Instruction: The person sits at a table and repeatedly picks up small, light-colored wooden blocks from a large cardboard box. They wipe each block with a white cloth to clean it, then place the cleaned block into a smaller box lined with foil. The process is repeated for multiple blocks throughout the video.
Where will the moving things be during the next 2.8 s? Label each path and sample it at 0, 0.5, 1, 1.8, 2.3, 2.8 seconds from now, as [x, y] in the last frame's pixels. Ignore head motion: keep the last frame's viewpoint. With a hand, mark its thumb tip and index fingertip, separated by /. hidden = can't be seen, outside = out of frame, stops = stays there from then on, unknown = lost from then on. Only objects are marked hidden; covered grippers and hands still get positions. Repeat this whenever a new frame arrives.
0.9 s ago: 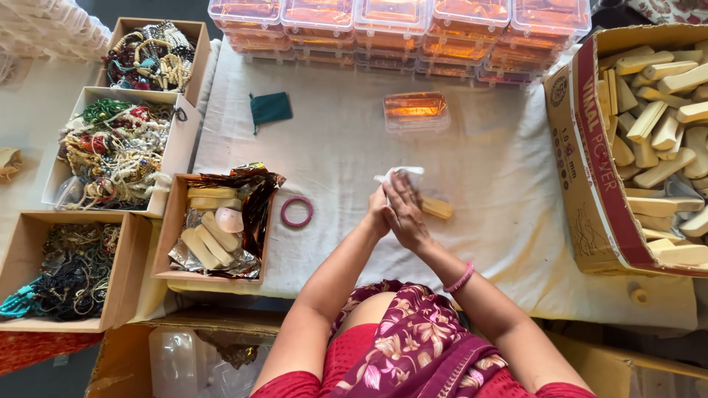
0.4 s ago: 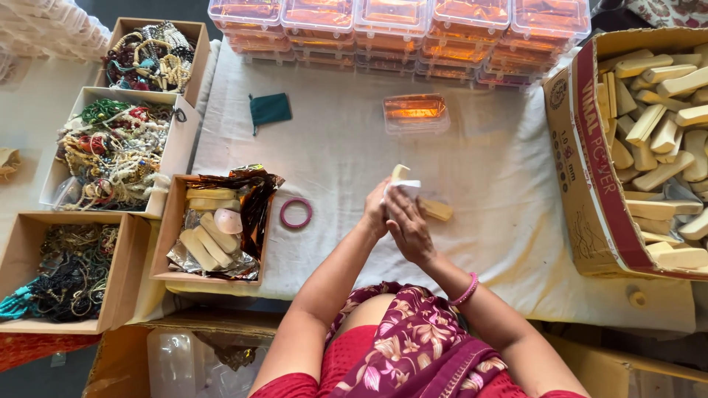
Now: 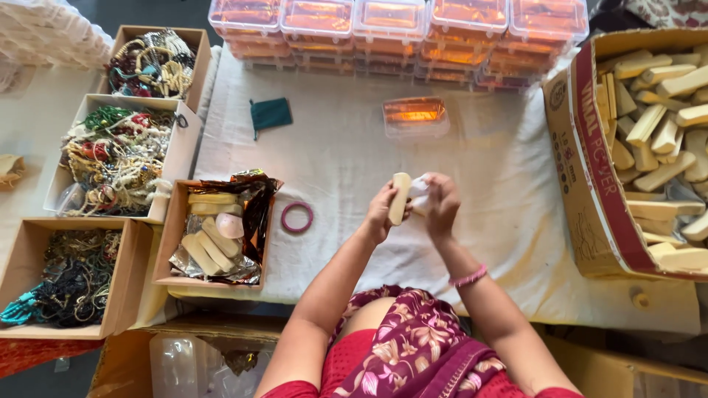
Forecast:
light wooden block: [399, 198] [404, 202] [405, 208] [387, 212] [400, 184] [395, 183]
light wooden block: [431, 209] [431, 209] [424, 211] [417, 213] [413, 186] [409, 185]
small white cloth: [419, 193] [426, 188] [418, 187] [411, 192] [405, 196] [403, 199]
left hand: [399, 186]/[407, 180] [403, 191]/[410, 184] [407, 196]/[417, 200] [385, 201]/[393, 204] [390, 193]/[409, 192] [383, 188]/[401, 188]
right hand: [431, 179]/[425, 180] [439, 169]/[428, 181] [427, 171]/[421, 177] [418, 223]/[428, 211] [383, 227]/[383, 197] [366, 224]/[372, 193]

